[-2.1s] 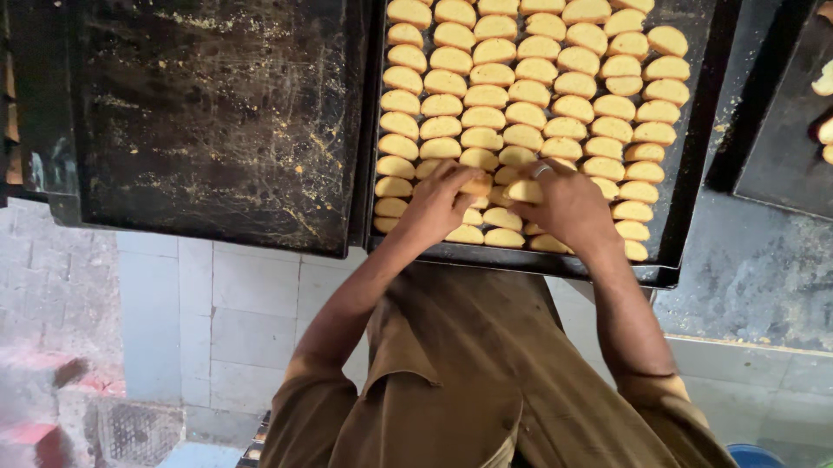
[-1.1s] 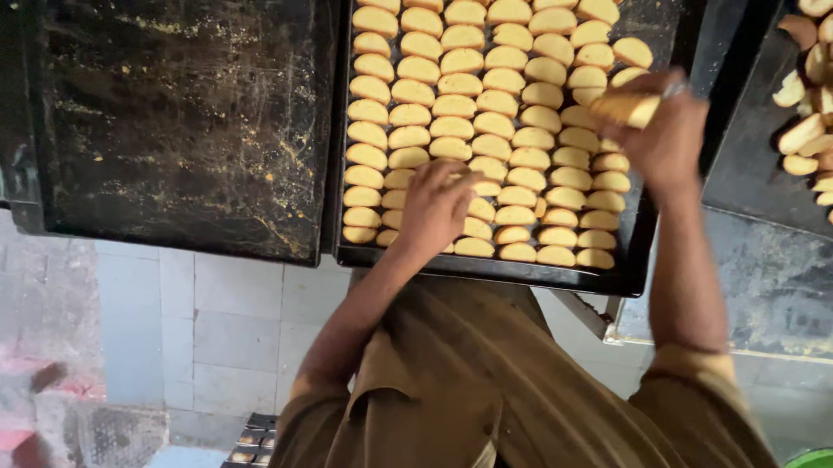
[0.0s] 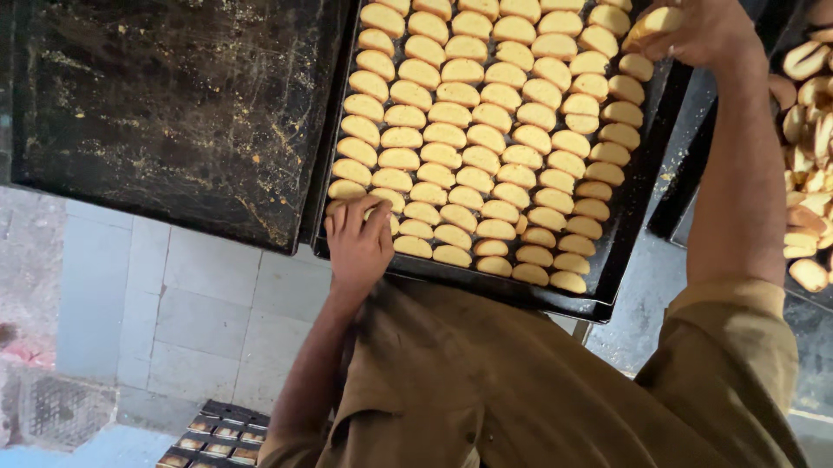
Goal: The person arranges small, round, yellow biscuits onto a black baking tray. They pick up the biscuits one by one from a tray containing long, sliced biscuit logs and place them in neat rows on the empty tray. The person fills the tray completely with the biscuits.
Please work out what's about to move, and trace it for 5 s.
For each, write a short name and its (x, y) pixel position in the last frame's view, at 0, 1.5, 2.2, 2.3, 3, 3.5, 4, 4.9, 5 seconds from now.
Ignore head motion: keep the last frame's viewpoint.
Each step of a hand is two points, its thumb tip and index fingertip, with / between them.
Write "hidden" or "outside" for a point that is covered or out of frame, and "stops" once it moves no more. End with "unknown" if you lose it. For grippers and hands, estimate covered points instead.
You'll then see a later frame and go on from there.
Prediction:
black baking tray filled with rows of biscuits: (492, 124) (492, 124) (492, 124) (492, 124) (492, 124) (457, 128) (471, 80) (456, 69) (459, 68)
empty black baking tray with crumbs: (169, 97) (169, 97) (169, 97) (169, 97) (169, 97) (112, 79) (88, 57) stops
small stack of yellow biscuits: (655, 26) (609, 244) (606, 264) (600, 245) (607, 177) stops
yellow biscuit: hidden hidden (594, 284) (594, 284) (592, 281) (580, 228) stops
left hand: (386, 219)/(388, 204) (466, 210)/(473, 201) (574, 293)/(587, 286) (574, 297)/(586, 289) (449, 233)/(444, 206) (207, 221)/(141, 221) (288, 156)/(261, 131) (293, 117)/(299, 121) (296, 114)/(296, 119)
right hand: (644, 54)/(655, 15) (609, 249)/(631, 243) (613, 272)/(634, 269) (613, 256)/(633, 255) (612, 256)/(627, 251) (503, 286)/(500, 268) (527, 214)/(525, 213) (530, 235)/(527, 216) (524, 229)/(523, 220)

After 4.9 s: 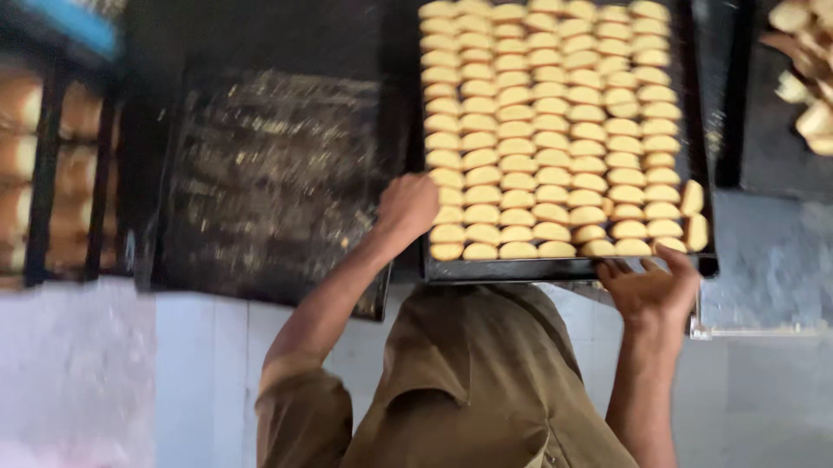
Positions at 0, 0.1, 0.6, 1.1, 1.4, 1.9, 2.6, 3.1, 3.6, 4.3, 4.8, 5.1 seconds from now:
black baking tray filled with rows of biscuits: (557, 130) (556, 130) (581, 149) (746, 204) (796, 270) (820, 305) (716, 276) (740, 236) (751, 236) (748, 284) (745, 286) (742, 289)
black tray with a heap of biscuit slices: (794, 97) (794, 97) (794, 97) (794, 97) (794, 97) (732, 51) hidden hidden hidden hidden hidden hidden
left hand: (425, 194)/(426, 197) (428, 191)/(425, 197) (443, 177)/(438, 182) (579, 200)/(565, 195) (646, 194)/(625, 181) (673, 95)/(658, 70) (630, 137)/(609, 129) (577, 170)/(573, 167) (523, 198)/(519, 194) (621, 176)/(606, 157) (607, 171)/(591, 156) (602, 180)/(585, 177)
right hand: (658, 252)/(640, 241) (645, 251)/(634, 247) (638, 269)/(636, 237) (669, 331)/(686, 309) (684, 371)/(718, 361) (709, 412)/(742, 407) (668, 405)/(688, 382) (702, 354)/(713, 322) (698, 345)/(692, 339) (718, 432)/(717, 407) (706, 432)/(704, 414) (704, 432)/(701, 422)

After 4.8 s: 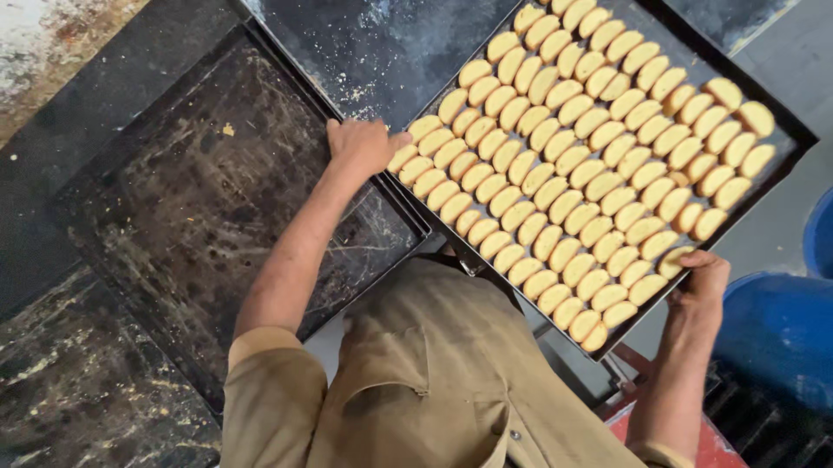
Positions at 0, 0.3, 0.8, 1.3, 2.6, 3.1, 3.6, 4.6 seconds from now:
black baking tray filled with rows of biscuits: (592, 162) (592, 171) (574, 173) (561, 162) outside outside outside hidden
empty black baking tray with crumbs: (85, 390) (85, 390) (85, 390) (85, 390) outside outside outside (220, 305)
left hand: (407, 134)/(383, 133) (406, 155)/(392, 164) (360, 155)/(344, 169) (398, 158)/(378, 144) outside unknown
right hand: (687, 256)/(676, 237) (687, 253)/(680, 243) (656, 217)/(664, 203) (638, 208)/(674, 190) (330, 391)/(328, 374) (265, 427)/(254, 415) (245, 397)/(252, 363) outside/(298, 462)

